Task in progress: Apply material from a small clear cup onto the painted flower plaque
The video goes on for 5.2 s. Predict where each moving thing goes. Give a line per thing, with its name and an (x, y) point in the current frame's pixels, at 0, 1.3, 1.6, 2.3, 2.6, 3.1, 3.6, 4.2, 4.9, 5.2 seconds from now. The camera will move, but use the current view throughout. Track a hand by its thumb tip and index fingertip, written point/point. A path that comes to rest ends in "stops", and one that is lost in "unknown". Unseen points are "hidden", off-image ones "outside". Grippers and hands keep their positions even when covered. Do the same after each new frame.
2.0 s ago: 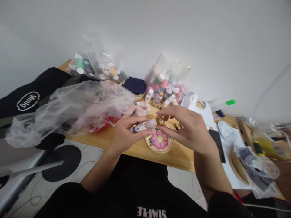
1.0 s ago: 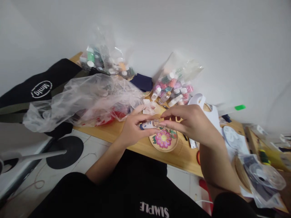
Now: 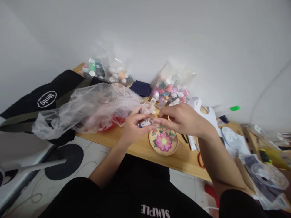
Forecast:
small glass bottle with blue and white label: (146, 122) (163, 81) (163, 86) (178, 93) (181, 99) (176, 125) (175, 133) (176, 118) (172, 102) (170, 103)
small clear plastic cup with hinged lid: (146, 109) (164, 67) (162, 73) (170, 80) (173, 86) (178, 96) (179, 106) (175, 98) (168, 94) (164, 97)
left hand: (158, 126)/(153, 120) (177, 84)/(171, 74) (181, 91)/(170, 82) (172, 81)/(169, 91) (175, 89)/(170, 98) (172, 105)/(174, 112) (170, 116)/(175, 122) (179, 116)/(177, 112) (175, 108)/(172, 103) (171, 106)/(171, 104)
right hand: (154, 120)/(164, 123) (170, 61)/(175, 85) (165, 70)/(175, 90) (191, 72)/(207, 86) (192, 79)/(205, 94) (185, 113)/(176, 110) (182, 118)/(173, 115) (186, 108)/(181, 109) (182, 86)/(179, 101) (177, 88)/(177, 99)

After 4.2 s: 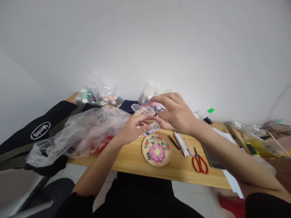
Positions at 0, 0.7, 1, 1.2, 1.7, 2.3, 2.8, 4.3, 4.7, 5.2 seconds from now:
small glass bottle with blue and white label: (152, 128) (151, 115) (149, 116) (148, 119) (147, 115) (146, 115) (146, 116) (147, 119) (147, 121) (150, 123)
small clear plastic cup with hinged lid: (149, 113) (146, 110) (143, 112) (147, 114) (140, 114) (136, 115) (137, 116) (135, 115) (137, 117) (137, 120)
left hand: (153, 125)/(155, 122) (150, 120)/(152, 116) (147, 119)/(151, 117) (144, 117)/(155, 121) (143, 114)/(148, 118) (143, 115)/(144, 120) (143, 114)/(145, 121) (140, 115)/(141, 131) (139, 115)/(141, 131) (146, 117)/(144, 134)
right hand: (155, 119)/(157, 120) (153, 103)/(157, 113) (149, 105)/(155, 112) (150, 121)/(156, 114) (143, 102)/(151, 111) (140, 105)/(151, 113) (143, 105)/(150, 113) (155, 101)/(170, 118) (155, 109)/(153, 110) (152, 110)/(145, 110)

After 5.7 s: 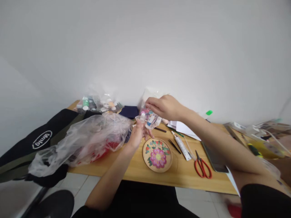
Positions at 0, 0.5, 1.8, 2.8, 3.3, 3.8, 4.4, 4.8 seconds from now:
small glass bottle with blue and white label: (151, 117) hidden (162, 122) stops
small clear plastic cup with hinged lid: (140, 120) (140, 122) (130, 129) (140, 144) (144, 152) (146, 146) (148, 149) (156, 152)
left hand: (139, 119)/(148, 134) (140, 124)/(141, 132) (133, 128)/(135, 137) unknown
right hand: (146, 105)/(147, 106) (157, 103)/(159, 104) (165, 122)/(162, 121) unknown

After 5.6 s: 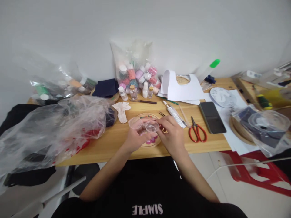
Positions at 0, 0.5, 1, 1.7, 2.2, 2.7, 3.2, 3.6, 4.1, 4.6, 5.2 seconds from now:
small clear plastic cup with hinged lid: (152, 127) (159, 128) (152, 132) (137, 132) (140, 133) (141, 134) (141, 132) (141, 132) stops
thin wooden toothpick: (156, 123) (171, 124) (162, 131) (142, 135) (146, 134) (145, 135) (146, 133) (146, 136) (148, 134) (149, 134) (150, 132)
left hand: (157, 135)/(154, 124) (166, 136)/(162, 125) (157, 141)/(154, 126) (139, 142)/(136, 125) (136, 141)/(135, 125) (137, 141)/(136, 123) (138, 140)/(135, 124) (141, 140)/(138, 124) (143, 139)/(140, 124) stops
right hand: (155, 123)/(153, 124) (176, 127)/(173, 129) (173, 133)/(170, 136) (156, 132)/(154, 140) (162, 132)/(157, 139) (157, 133)/(155, 138) (155, 132)/(154, 137) (157, 133)/(153, 136) (158, 134)/(156, 135) (159, 133)/(157, 135) (159, 131)/(158, 134)

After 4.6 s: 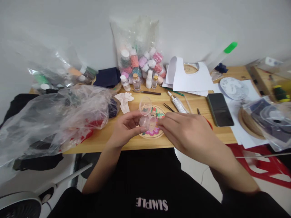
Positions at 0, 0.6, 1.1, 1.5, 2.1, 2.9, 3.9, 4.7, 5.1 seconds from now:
thin wooden toothpick: (154, 125) (155, 123) (154, 123) (154, 123) (153, 125) (156, 117) (154, 121) stops

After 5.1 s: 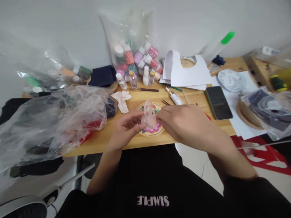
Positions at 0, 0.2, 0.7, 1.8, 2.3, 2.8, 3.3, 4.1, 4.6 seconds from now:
small clear plastic cup with hinged lid: (149, 121) (145, 120) (127, 120) (125, 121) (128, 121) (130, 122) (133, 123) (136, 121) (141, 120)
thin wooden toothpick: (154, 119) (152, 119) (137, 115) (135, 117) (137, 120) hidden hidden (144, 120) (147, 120)
left hand: (147, 126)/(145, 114) (144, 125)/(143, 113) (126, 125)/(127, 115) (123, 125)/(124, 114) (126, 124)/(127, 113) (127, 126)/(129, 114) (130, 126)/(131, 114) (132, 125)/(133, 114) (138, 123)/(139, 113)
right hand: (167, 119)/(164, 123) (165, 117)/(163, 122) (146, 115)/(148, 120) (142, 116)/(144, 120) (144, 118)/(148, 123) (147, 120)/(150, 125) (150, 121)/(151, 126) (149, 119)/(153, 124) (151, 121)/(153, 126)

